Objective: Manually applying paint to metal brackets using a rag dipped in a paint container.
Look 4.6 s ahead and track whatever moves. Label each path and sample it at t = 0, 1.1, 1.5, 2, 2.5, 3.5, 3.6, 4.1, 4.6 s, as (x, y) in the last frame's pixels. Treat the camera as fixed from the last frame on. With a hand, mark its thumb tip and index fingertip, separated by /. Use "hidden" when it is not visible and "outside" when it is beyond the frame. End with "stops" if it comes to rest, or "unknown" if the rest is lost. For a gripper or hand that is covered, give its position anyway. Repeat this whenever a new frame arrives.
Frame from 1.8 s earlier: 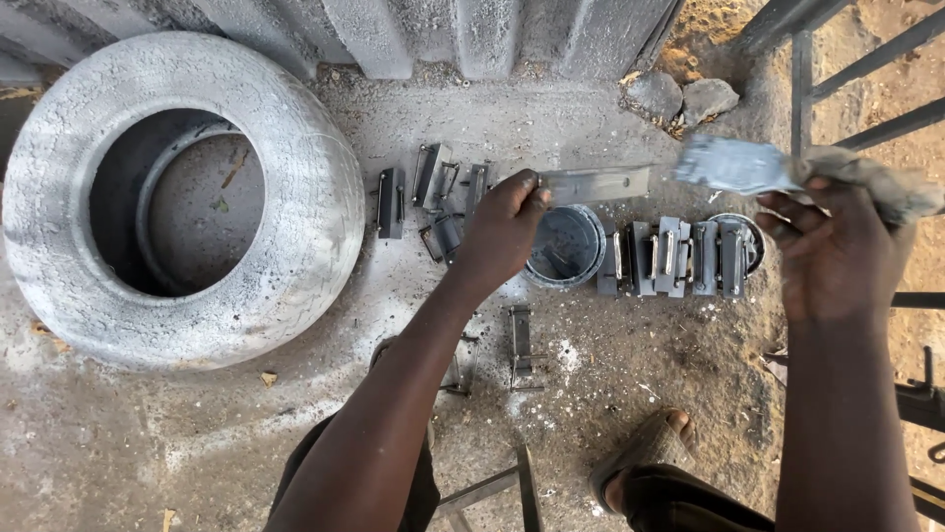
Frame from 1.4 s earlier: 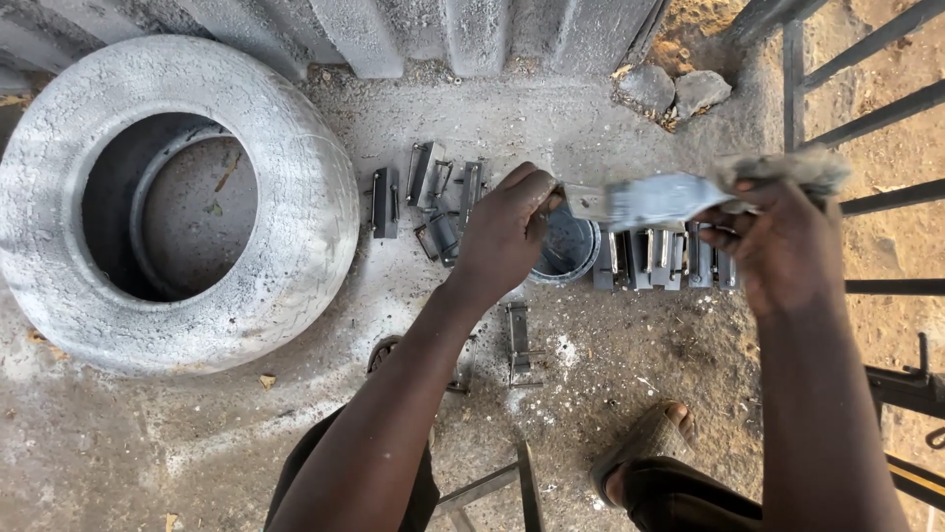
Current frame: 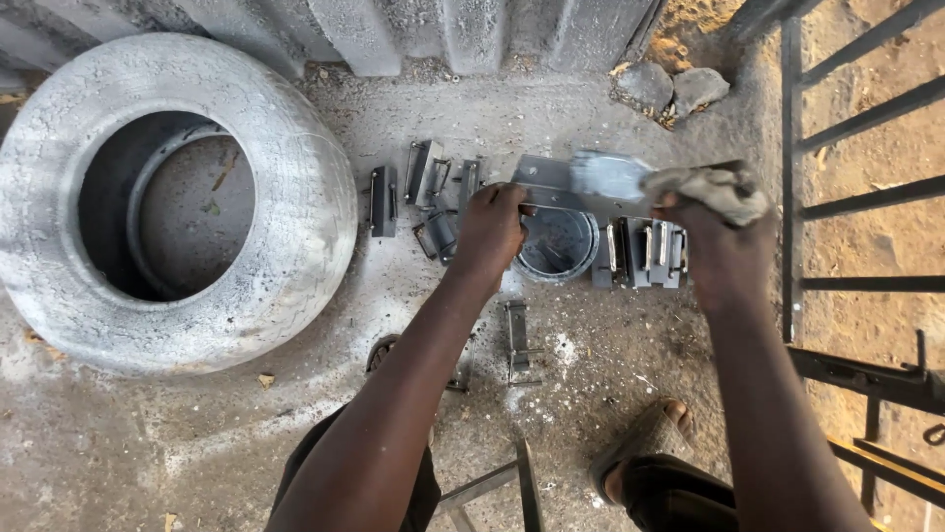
grey metal angle bracket with holes: (569, 183) (571, 195) (591, 196) (608, 202) (584, 179) (580, 214) (575, 202) (556, 193) (546, 186)
paintbrush with rag-wrapped handle: (664, 183) (598, 236) (673, 212) (681, 204) (765, 205) (615, 237) (651, 222) (629, 204) (631, 190)
left hand: (519, 194)/(535, 200) (557, 220)/(561, 232) (552, 209)/(563, 227) (565, 210)/(580, 223) (539, 196)/(552, 203) (562, 228)/(570, 243) (549, 213)/(557, 225) (536, 210)/(537, 213) (522, 204)/(532, 212)
right hand: (670, 195)/(672, 192) (592, 247)/(593, 214) (685, 190)/(669, 198) (717, 175)/(700, 187) (740, 191)/(745, 189) (602, 238)/(610, 220) (635, 223)/(646, 207) (642, 208)/(641, 204) (642, 211)/(643, 197)

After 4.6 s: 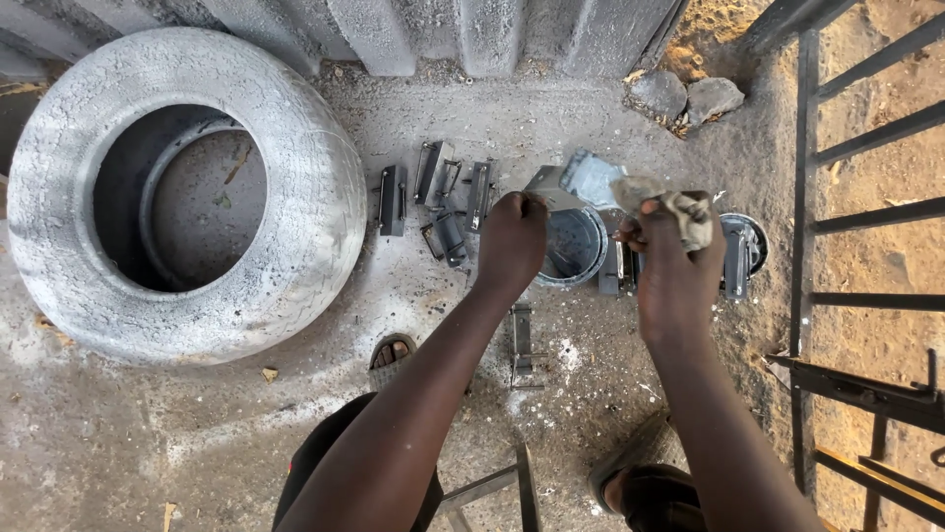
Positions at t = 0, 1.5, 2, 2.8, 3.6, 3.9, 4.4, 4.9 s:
grey metal angle bracket with holes: (552, 188) (578, 205) (631, 233) (576, 218) (583, 220) (577, 225) (569, 258) (463, 197)
paintbrush with rag-wrapped handle: (638, 194) (748, 190) (727, 197) (617, 256) (607, 262) (615, 249) (596, 250) hidden
left hand: (528, 204)/(537, 213) (549, 217)/(561, 223) (569, 227)/(578, 221) (552, 234)/(557, 248) (580, 237)/(580, 253) (583, 231)/(584, 257) (560, 245)/(551, 243) (402, 194)/(412, 202)
right hand: (649, 215)/(650, 200) (790, 178)/(788, 180) (766, 182)/(761, 182) (604, 256)/(600, 233) (595, 250)/(595, 245) (600, 238)/(603, 232) (583, 256)/(580, 230) (508, 324)/(510, 323)

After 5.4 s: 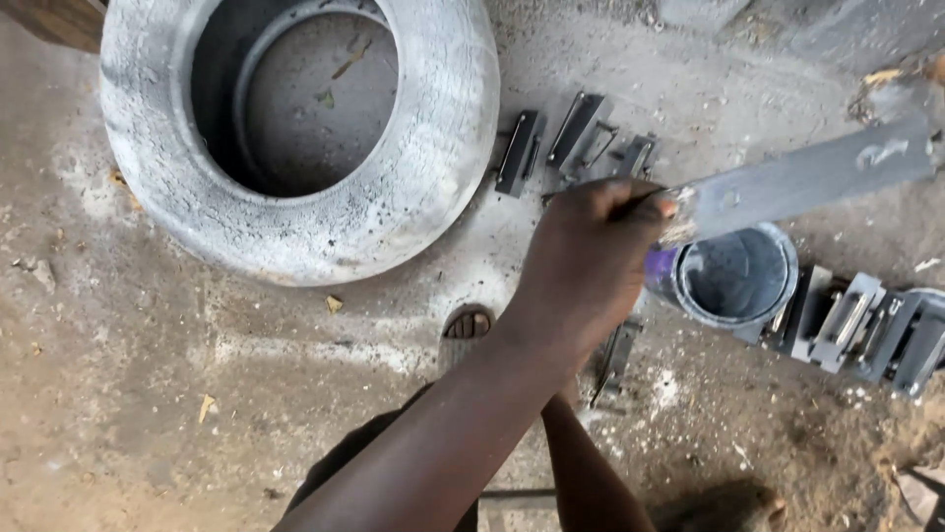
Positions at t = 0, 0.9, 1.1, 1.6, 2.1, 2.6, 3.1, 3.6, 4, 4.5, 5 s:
grey metal angle bracket with holes: (797, 180) (841, 270) (874, 340) (892, 339) (937, 389) (852, 304) (838, 325) (823, 316) (822, 314) (808, 312) (775, 362)
dark two-bolt clamp piece: (647, 383) outside outside outside outside outside outside (918, 343) (914, 336) (888, 343) (776, 378)
left hand: (672, 212)/(682, 211) (768, 201)/(740, 245) (804, 259)/(776, 293) (819, 259)/(790, 298) (852, 293)/(835, 336) (788, 237)/(765, 280) (779, 252)/(760, 295) (788, 250)/(775, 253) (784, 255)/(768, 254) (781, 256)/(762, 254) (800, 304)/(781, 304)
right hand: (563, 372)/(570, 367) outside outside outside outside outside outside (932, 349)/outside (925, 345)/outside (870, 349)/(898, 321) (916, 384)/(897, 352)

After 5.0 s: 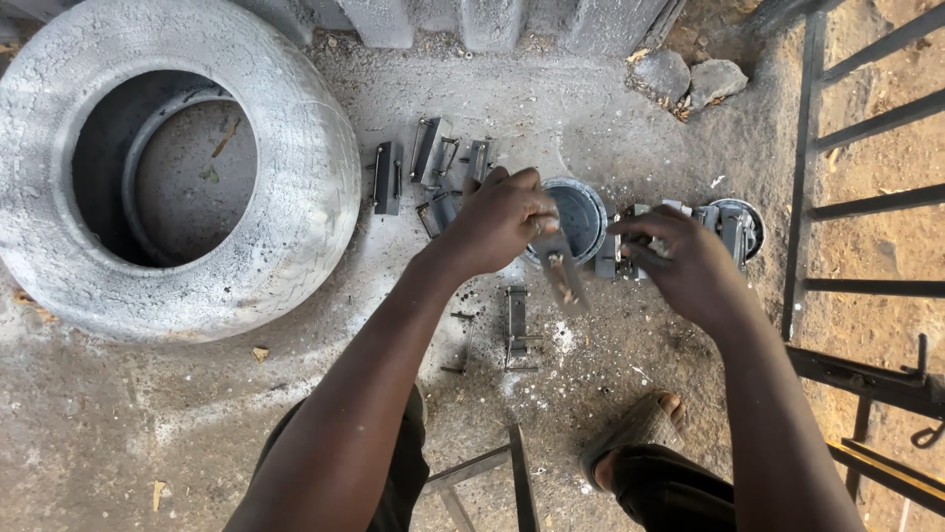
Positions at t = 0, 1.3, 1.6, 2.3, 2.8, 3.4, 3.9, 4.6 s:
grey metal angle bracket with holes: (557, 267) (622, 208) (605, 208) (591, 205) (584, 193) (576, 179) (484, 156) (463, 141)
paintbrush with rag-wrapped handle: hidden (648, 232) (629, 237) (613, 242) (603, 243) (589, 247) (664, 246) (616, 233)
dark two-bolt clamp piece: (560, 278) (604, 202) (581, 208) (570, 193) (561, 189) (547, 166) (509, 145) (488, 133)
left hand: (554, 220)/(548, 225) (602, 234)/(584, 263) (606, 217)/(576, 250) (596, 212)/(560, 234) (588, 212)/(574, 241) (579, 199)/(551, 222) (485, 201)/(454, 129) (466, 179)/(430, 112)
right hand: (622, 248)/(611, 231) (619, 228)/(624, 220) (602, 234)/(601, 226) (588, 228)/(590, 222) (573, 237)/(576, 214) (569, 263)/(566, 229) (638, 239)/(657, 245) (612, 222)/(620, 232)

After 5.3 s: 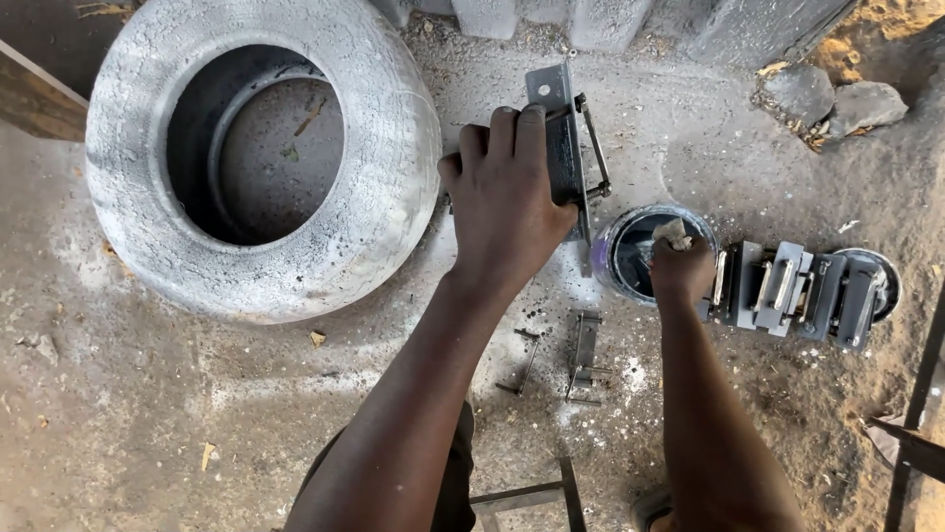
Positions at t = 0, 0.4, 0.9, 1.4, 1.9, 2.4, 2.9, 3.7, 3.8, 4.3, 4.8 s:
grey metal angle bracket with holes: (563, 155) (567, 154) (577, 151) (627, 154) (640, 149) (669, 131) (686, 141) (676, 143) (680, 145) (680, 142) (664, 132)
paintbrush with rag-wrapped handle: (669, 236) (676, 239) (684, 241) (742, 254) (782, 286) (832, 308) (804, 301) (805, 299) (812, 284) (780, 302) (806, 297)
dark two-bolt clamp piece: (594, 145) (599, 145) (609, 147) (660, 161) (669, 157) (703, 146) (720, 151) (712, 154) (716, 156) (715, 155) (701, 143)
left hand: (551, 207)/(533, 116) (554, 206)/(535, 116) (561, 209)/(550, 115) (611, 221)/(608, 128) (614, 204)/(615, 112) (657, 212)/(632, 107) (672, 223)/(645, 111) (665, 220)/(641, 113) (671, 225)/(646, 117) (663, 220)/(650, 114) (661, 213)/(625, 108)
right hand: (668, 242)/(679, 243) (674, 245)/(683, 250) (685, 248)/(695, 253) (753, 244)/(760, 258) (783, 269)/(824, 278) (879, 339)/(863, 336) (853, 330)/(841, 328) (853, 328)/(849, 321) (862, 319)/(870, 315) (829, 327)/(818, 323) (857, 327)/(848, 329)

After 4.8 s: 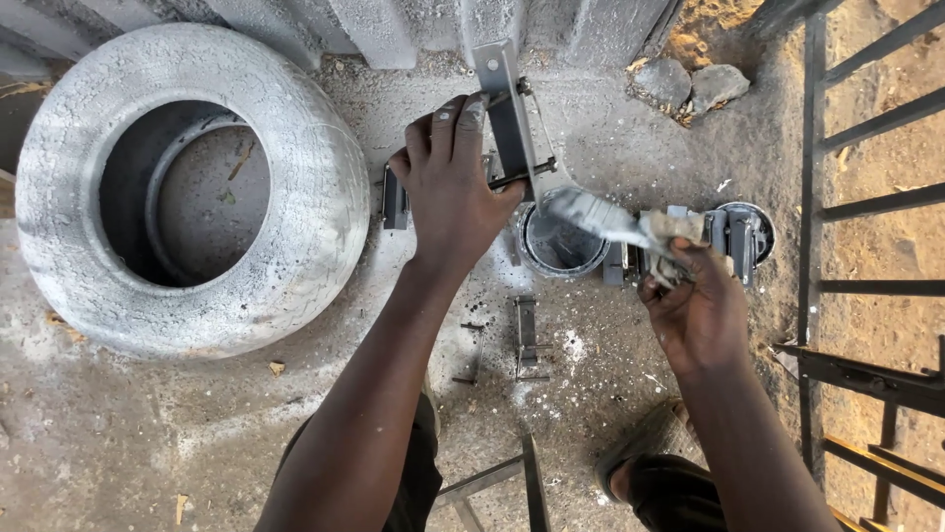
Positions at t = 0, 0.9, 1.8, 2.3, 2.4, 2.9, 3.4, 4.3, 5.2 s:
grey metal angle bracket with holes: (508, 121) (497, 254) (490, 267) (492, 260) (494, 265) (493, 267) (495, 272) (492, 268) (491, 210)
paintbrush with rag-wrapped handle: (638, 232) (632, 234) (560, 279) (570, 268) (550, 263) (546, 266) (563, 259) (544, 266) (632, 214)
left hand: (527, 187)/(470, 106) (510, 254)/(446, 223) (498, 259)/(448, 240) (503, 253)/(450, 241) (505, 251)/(449, 241) (504, 256)/(449, 239) (505, 261)/(453, 243) (496, 258)/(451, 250) (511, 204)/(454, 208)
right hand: (672, 246)/(672, 250) (640, 258)/(654, 260) (567, 304)/(577, 288) (581, 290)/(591, 277) (561, 296)/(573, 283) (555, 290)/(565, 284) (571, 284)/(579, 278) (553, 296)/(565, 280) (655, 233)/(669, 222)

